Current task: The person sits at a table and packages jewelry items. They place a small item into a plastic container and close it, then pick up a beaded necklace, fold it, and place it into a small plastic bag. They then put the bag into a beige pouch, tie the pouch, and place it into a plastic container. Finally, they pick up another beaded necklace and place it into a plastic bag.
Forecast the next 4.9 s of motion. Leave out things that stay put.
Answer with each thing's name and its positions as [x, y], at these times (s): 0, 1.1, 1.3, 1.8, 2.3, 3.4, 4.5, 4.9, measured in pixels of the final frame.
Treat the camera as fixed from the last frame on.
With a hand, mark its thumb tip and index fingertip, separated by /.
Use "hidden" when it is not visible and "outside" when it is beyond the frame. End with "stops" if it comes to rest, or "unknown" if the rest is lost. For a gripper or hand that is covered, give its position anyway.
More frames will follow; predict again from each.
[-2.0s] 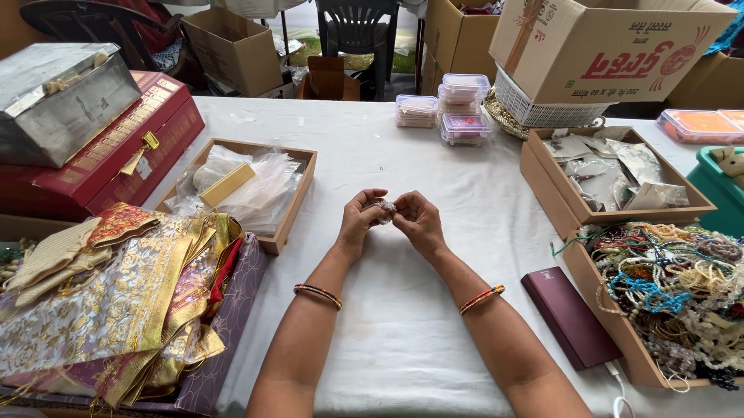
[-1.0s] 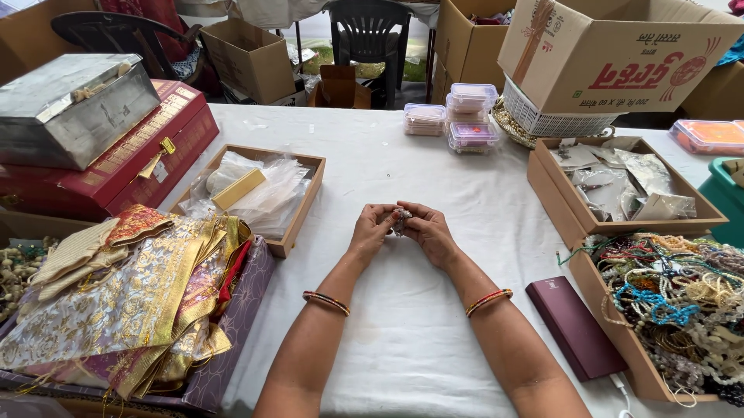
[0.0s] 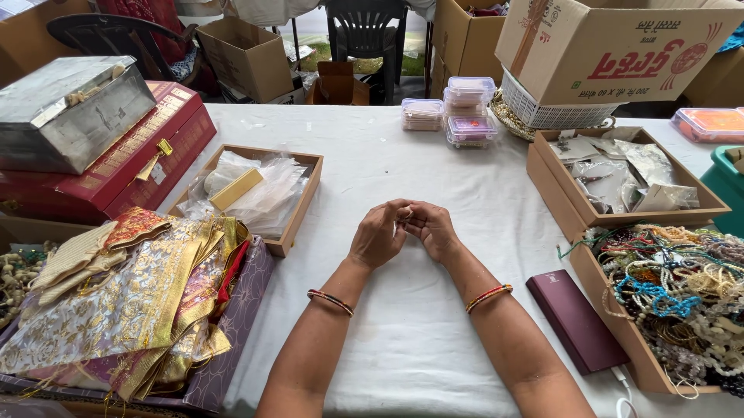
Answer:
small grey beaded necklace: [405, 215] [393, 216] [388, 216] [385, 218] [386, 208] [390, 215] [396, 217] [401, 199]
small clear plastic bag: hidden hidden hidden [267, 137] [350, 195] [354, 220] [362, 223] [372, 192]
left hand: [402, 223]/[405, 202] [366, 187]/[360, 188] [281, 168]/[277, 159] [270, 136]/[272, 142] [371, 211]/[370, 212] [382, 212]/[379, 212] [395, 238]/[382, 189] [377, 203]/[342, 172]
right hand: [413, 207]/[402, 204] [397, 214]/[392, 208] [390, 215]/[386, 209] [387, 216]/[382, 209] [391, 207]/[388, 199] [390, 208]/[399, 210] [390, 221]/[388, 213] [397, 183]/[398, 181]

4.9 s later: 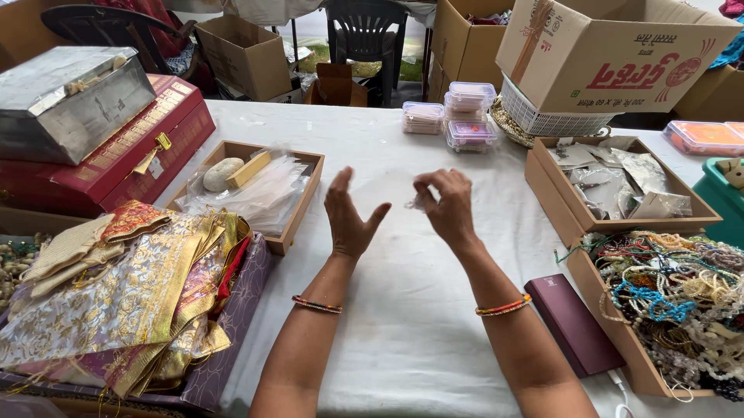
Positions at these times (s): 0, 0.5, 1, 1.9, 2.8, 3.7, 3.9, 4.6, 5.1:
small grey beaded necklace: [418, 202] [422, 210] [402, 211] [367, 224] [396, 223] [379, 226] [364, 212] [394, 210] [400, 223]
small clear plastic bag: [389, 195] [394, 187] [396, 182] [394, 206] [400, 208] [396, 224] [393, 211] [382, 194] [397, 204]
left hand: [393, 206]/[359, 174] [379, 199]/[343, 185] [370, 195]/[377, 186] [373, 207]/[377, 207] [377, 197]/[379, 187] [376, 213]/[383, 208] [361, 201]/[372, 196] [383, 202]/[382, 201] [399, 218]/[395, 212]
right hand: [415, 186]/[416, 185] [419, 182]/[422, 177] [420, 176]/[421, 175] [421, 203]/[422, 201] [417, 204]/[414, 201] [418, 214]/[410, 209] [428, 212]/[408, 202] [416, 211]/[395, 209] [410, 207]/[404, 207]

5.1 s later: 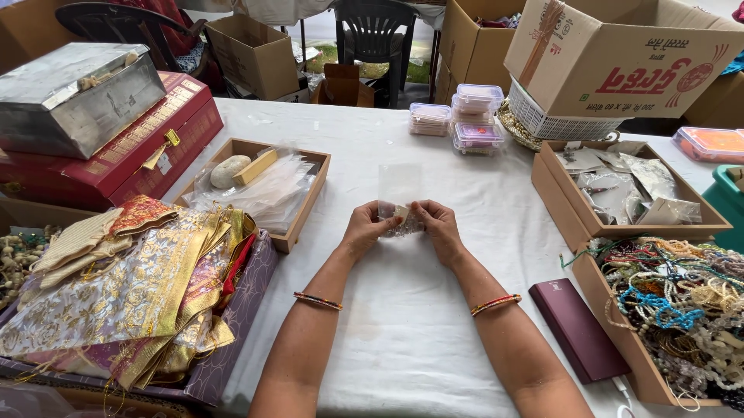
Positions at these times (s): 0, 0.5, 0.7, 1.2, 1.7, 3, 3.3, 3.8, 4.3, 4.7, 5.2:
small clear plastic bag: [400, 203] [402, 204] [401, 204] [400, 211] [399, 222] [396, 216] [400, 220] [397, 218] [401, 216] [401, 222] [399, 223]
left hand: [402, 216]/[397, 211] [399, 212]/[395, 213] [400, 213]/[396, 212] [387, 210]/[396, 209] [385, 215]/[390, 214] [394, 216]/[385, 199] [400, 226]/[392, 210] [396, 215]/[391, 209] [397, 212]/[385, 209] [393, 207]/[389, 214] [393, 207]/[389, 213]
right hand: [413, 206]/[407, 206] [411, 212]/[409, 202] [411, 212]/[408, 202] [410, 214]/[406, 208] [411, 216]/[406, 212] [405, 221]/[408, 209] [410, 214]/[411, 214] [408, 219]/[412, 214] [414, 209]/[417, 198] [414, 210]/[414, 208] [406, 213]/[405, 212]

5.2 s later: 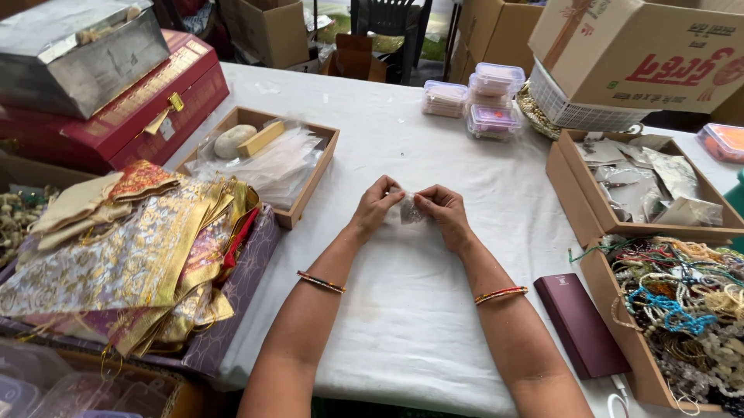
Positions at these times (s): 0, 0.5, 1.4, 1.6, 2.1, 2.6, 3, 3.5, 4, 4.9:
small grey beaded necklace: [412, 210] [409, 202] [412, 203] [416, 199] [408, 197] [403, 198] [407, 202] [406, 201] [430, 187] [427, 226]
small clear plastic bag: [408, 208] [404, 202] [407, 199] [409, 194] [403, 193] [401, 193] [403, 197] [404, 196] [429, 181] [416, 222]
beige drawstring pouch: [78, 201] [78, 201] [78, 201] [78, 201] [78, 201] [78, 201] [78, 201] [74, 200] [346, 122] [411, 195]
left hand: [402, 191]/[398, 197] [391, 178]/[388, 186] [402, 191]/[400, 185] [407, 192]/[399, 179] [408, 198]/[391, 168] [379, 180]/[379, 150] [87, 151]/[106, 129] [53, 183]/[47, 184] [322, 115]/[316, 116] [394, 201]/[402, 186]
right hand: [416, 198]/[414, 197] [410, 207]/[413, 199] [420, 191]/[419, 193] [424, 188]/[423, 190] [421, 187]/[421, 191] [415, 189]/[416, 192] [418, 190]/[418, 194] [420, 190]/[419, 193] [441, 178]/[440, 183] [422, 205]/[421, 207]

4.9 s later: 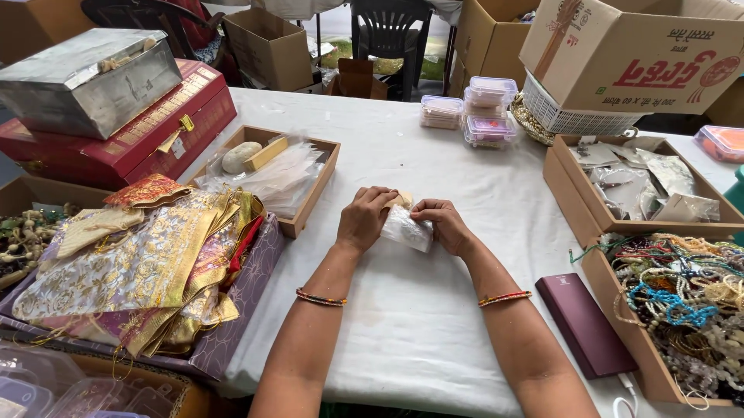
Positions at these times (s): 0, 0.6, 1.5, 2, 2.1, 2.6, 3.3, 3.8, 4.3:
small grey beaded necklace: [418, 232] [423, 225] [415, 223] [412, 225] [413, 225] [413, 209] [413, 207] [407, 211] [416, 211]
small clear plastic bag: [408, 229] [414, 222] [409, 220] [410, 222] [411, 222] [411, 211] [411, 209] [406, 214] [416, 214]
beige drawstring pouch: [399, 201] [394, 197] [391, 195] [393, 195] [394, 195] [398, 170] [403, 172] [394, 175] [403, 172]
left hand: [387, 208]/[393, 194] [390, 211]/[399, 205] [385, 210]/[382, 209] [388, 212]/[383, 212] [388, 215]/[384, 214] [388, 205]/[387, 203] [388, 202]/[387, 200] [384, 192]/[378, 197] [403, 209]/[394, 206]
right hand: [413, 213]/[413, 214] [423, 208]/[421, 212] [420, 207]/[419, 213] [420, 207]/[423, 213] [420, 206]/[423, 212] [424, 196]/[423, 200] [425, 196]/[425, 200] [418, 199]/[419, 205] [427, 197]/[428, 203]

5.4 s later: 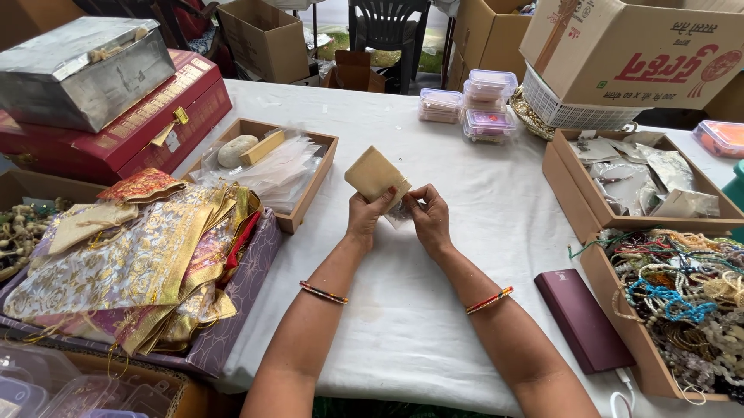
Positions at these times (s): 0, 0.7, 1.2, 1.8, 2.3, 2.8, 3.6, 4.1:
small clear plastic bag: [398, 214] [390, 218] [394, 215] [396, 204] [394, 205] [394, 201] [407, 200] hidden
beige drawstring pouch: [377, 176] [371, 177] [374, 175] [390, 165] [393, 163] [404, 162] [415, 165] [406, 169]
left hand: [393, 189]/[389, 187] [391, 184]/[387, 178] [399, 191]/[392, 182] [395, 201]/[386, 178] [389, 195]/[377, 172] [383, 185]/[383, 171] [392, 195]/[390, 190] [408, 198]/[393, 181]
right hand: [406, 196]/[407, 198] [399, 205]/[399, 204] [406, 196]/[408, 189] [410, 190]/[416, 188] [402, 197]/[407, 192] [407, 195]/[407, 196] [420, 187]/[421, 186] [414, 193]/[422, 191]

